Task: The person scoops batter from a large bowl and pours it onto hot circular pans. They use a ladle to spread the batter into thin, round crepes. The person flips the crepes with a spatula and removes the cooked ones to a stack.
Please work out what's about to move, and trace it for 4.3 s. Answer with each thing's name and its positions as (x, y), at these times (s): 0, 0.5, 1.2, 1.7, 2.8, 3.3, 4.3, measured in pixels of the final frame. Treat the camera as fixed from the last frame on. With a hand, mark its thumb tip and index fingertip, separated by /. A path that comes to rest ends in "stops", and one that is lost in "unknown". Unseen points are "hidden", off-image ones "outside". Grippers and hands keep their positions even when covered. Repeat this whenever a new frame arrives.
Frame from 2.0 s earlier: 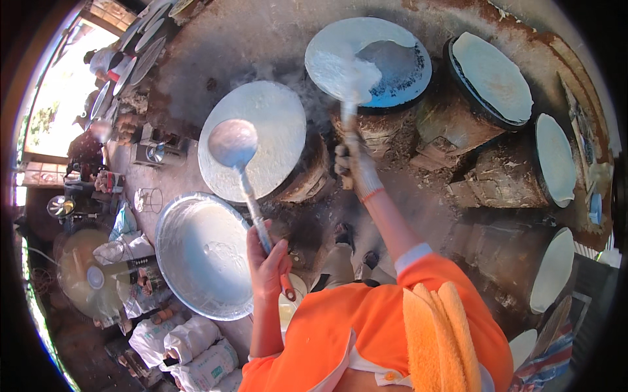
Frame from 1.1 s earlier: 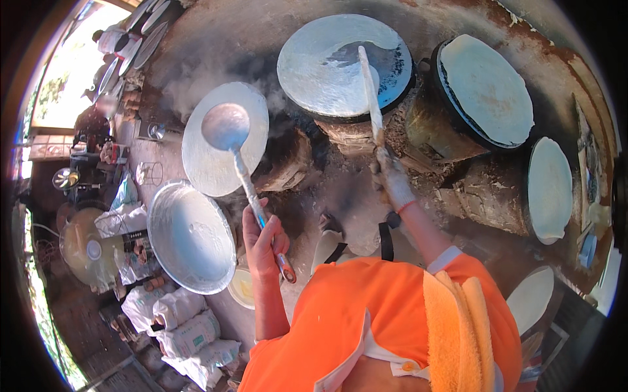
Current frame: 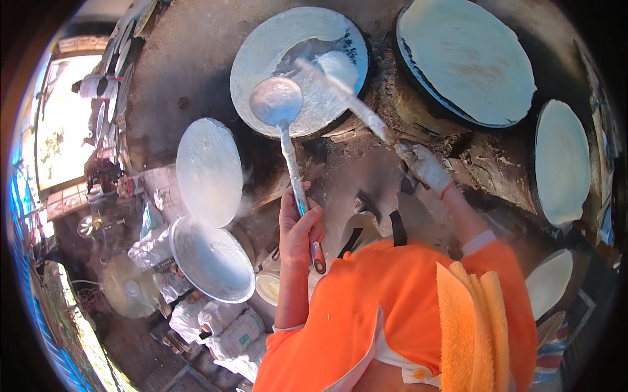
long-handled metal ladle: (289, 152) (265, 126) (225, 198) (239, 175) (246, 144) (184, 283) (345, 100)
long wooden-handled spatula: (361, 111) (377, 60) (329, 91) (332, 69) (285, 120) (315, 131) (337, 153)
left hand: (318, 210)/(306, 186) (275, 174)/(276, 158) (240, 230)/(243, 218) (251, 207)/(255, 194) (251, 155)/(258, 155) (198, 292)/(189, 290) (373, 174)/(358, 146)
right hand: (399, 153)/(399, 149) (387, 105)/(392, 93) (347, 123)/(344, 103) (349, 113)/(349, 101) (312, 153)/(317, 153) (338, 178)/(345, 169) (515, 59)/(522, 59)

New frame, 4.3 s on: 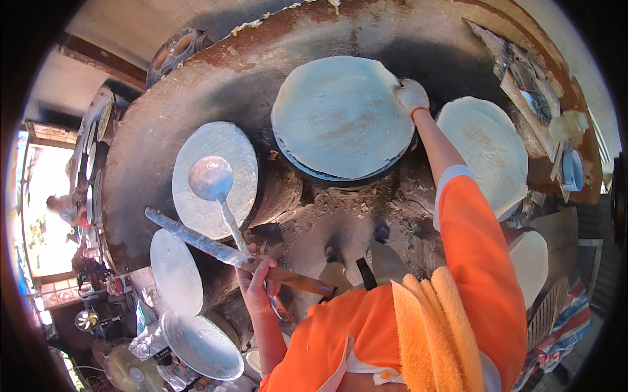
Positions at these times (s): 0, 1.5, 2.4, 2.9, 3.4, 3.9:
long-handled metal ladle: (229, 218) (387, 130) (514, 247) (516, 252) (483, 241) (393, 213)
long wooden-handled spatula: (234, 257) (360, 155) (493, 257) (495, 275) (459, 263) (369, 245)
large round crepe: (342, 118) (504, 160) (528, 309) (560, 331) (545, 318) (545, 318)
large round crepe: (486, 155) (494, 155) (523, 303) hidden hidden hidden
left hand: (262, 264)/(250, 246) (371, 170)/(374, 152) (487, 276)/(492, 258) (494, 286)/(497, 265) (462, 274)/(465, 255) (379, 260)/(378, 237)
right hand: (395, 87)/(404, 81) (530, 187)/(534, 191) (535, 338)/(532, 338) (560, 314)/(566, 313) (500, 317)/(489, 315) (500, 245)/(489, 236)

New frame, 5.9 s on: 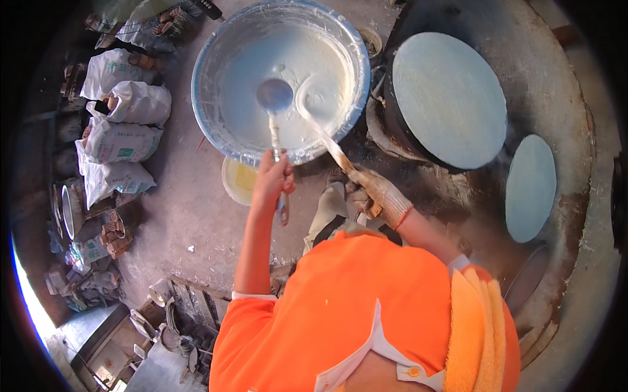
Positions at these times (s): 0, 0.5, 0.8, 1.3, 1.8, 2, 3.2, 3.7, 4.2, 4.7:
long-handled metal ladle: (275, 135) (297, 93) outside (218, 2) (343, 132) (504, 194) (528, 287) (548, 255) (538, 273) (538, 259)
long wooden-handled spatula: (334, 149) (344, 90) outside outside (428, 173) (479, 234) (497, 312) (517, 298) (518, 305) (527, 277)
left hand: (287, 154)/(288, 148) (297, 112)/(301, 110) (193, 11)/(217, 12) (205, 30)/(226, 27) (308, 162)/(325, 161) (481, 204)/(482, 208) (523, 275)/(527, 281) (537, 249)/(543, 249) (527, 272)/(534, 269) (521, 270)/(526, 259)
right hand: (349, 173)/(343, 168) (373, 124)/(359, 98) (392, 31)/outside (350, 41)/(347, 13) (432, 208)/(436, 193) (456, 270)/(458, 261) (482, 314)/(481, 315) (504, 294)/(506, 296) (504, 305)/(508, 305) (513, 286)/(518, 282)

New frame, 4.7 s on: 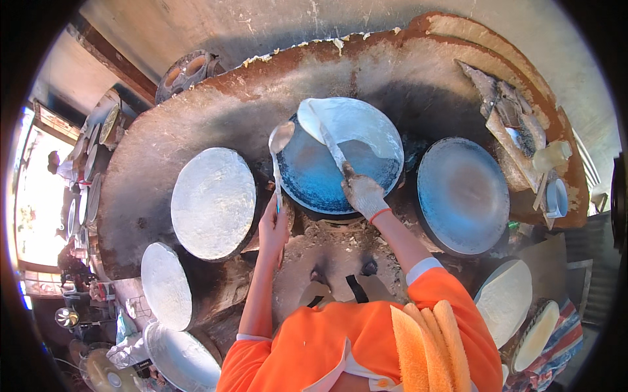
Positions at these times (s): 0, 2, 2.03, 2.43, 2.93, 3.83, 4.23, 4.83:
long-handled metal ladle: (277, 174) (199, 221) (197, 224) (197, 246) (222, 217) (299, 210) (299, 191) (283, 191)
long wooden-handled spatula: (336, 152) (294, 201) (297, 202) (313, 213) (337, 214) (358, 208) (362, 180) (353, 181)
left hand: (285, 212)/(280, 197) (209, 267)/(206, 242) (209, 271)/(205, 246) (213, 284)/(207, 261) (243, 259)/(235, 233) (307, 260)/(302, 229) (298, 234)/(302, 210) (282, 222)/(290, 207)
right hand: (346, 183)/(348, 165) (285, 221)/(282, 222) (288, 224)/(285, 226) (306, 235)/(301, 234) (328, 248)/(326, 249) (380, 243)/(376, 245) (376, 216)/(378, 203) (348, 216)/(356, 200)

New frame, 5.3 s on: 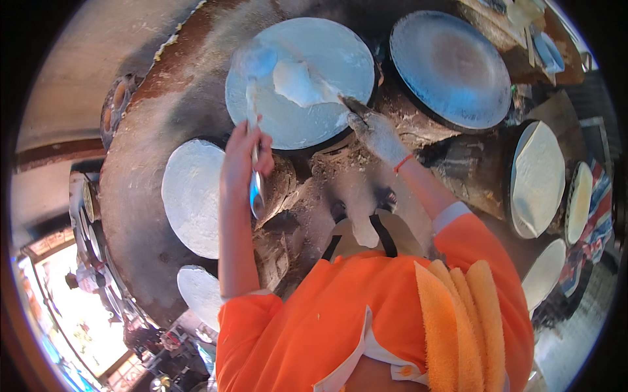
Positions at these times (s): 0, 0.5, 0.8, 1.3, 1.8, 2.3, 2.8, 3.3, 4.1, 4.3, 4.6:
long-handled metal ladle: (252, 110) (248, 149) (273, 175) (246, 115) (489, 85) (467, 62) (429, 20) (391, 42) (396, 42) (396, 25) (399, 60)
long wooden-handled spatula: (334, 93) (331, 132) (299, 147) (306, 155) (482, 113) (487, 96) (494, 94) (441, 59) (432, 61) (451, 62) (453, 78)
left hand: (256, 129)/(262, 119) (256, 168)/(257, 163) (282, 194)/(287, 186) (228, 146)/(273, 125) (477, 94)/(489, 104) (442, 84)/(448, 69) (417, 44)/(417, 31) (393, 75)/(391, 64) (401, 72)/(398, 69) (398, 44)/(396, 45) (396, 94)/(391, 76)
right hand: (362, 114)/(349, 107) (334, 161)/(327, 158) (314, 188)/(315, 185) (338, 187)/(345, 185) (461, 141)/(463, 134) (475, 133)/(477, 124) (480, 125)/(487, 120) (455, 98)/(455, 94) (461, 96)/(456, 86) (469, 110)/(463, 100) (474, 116)/(470, 104)

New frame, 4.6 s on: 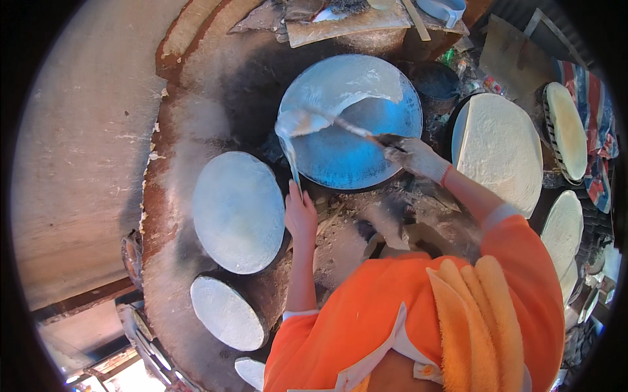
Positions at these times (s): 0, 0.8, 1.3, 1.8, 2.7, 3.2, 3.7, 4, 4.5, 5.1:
long-handled metal ladle: (291, 160) (227, 219) (232, 265) (237, 289) (261, 266) (290, 241) (339, 214) (321, 193) (301, 189) (293, 239)
long wooden-handled spatula: (355, 129) (313, 181) (314, 175) (301, 185) (389, 163) (406, 156) (403, 170) (398, 105) (414, 128) (368, 142)
left hand: (305, 193)/(291, 180) (257, 266)/(250, 248) (260, 306)/(249, 285) (264, 320)/(254, 303) (290, 297)/(280, 277) (312, 277)/(305, 257) (353, 251)/(347, 230) (330, 237)/(328, 218) (305, 228)/(309, 214) (299, 267)/(305, 254)
right hand: (394, 153)/(386, 141) (341, 212)/(332, 213) (309, 216)/(311, 221) (311, 218)/(312, 218) (407, 203)/(409, 210) (422, 188)/(424, 203) (419, 196)/(417, 190) (411, 148)/(419, 137) (411, 175)/(417, 162) (393, 185)/(395, 176)

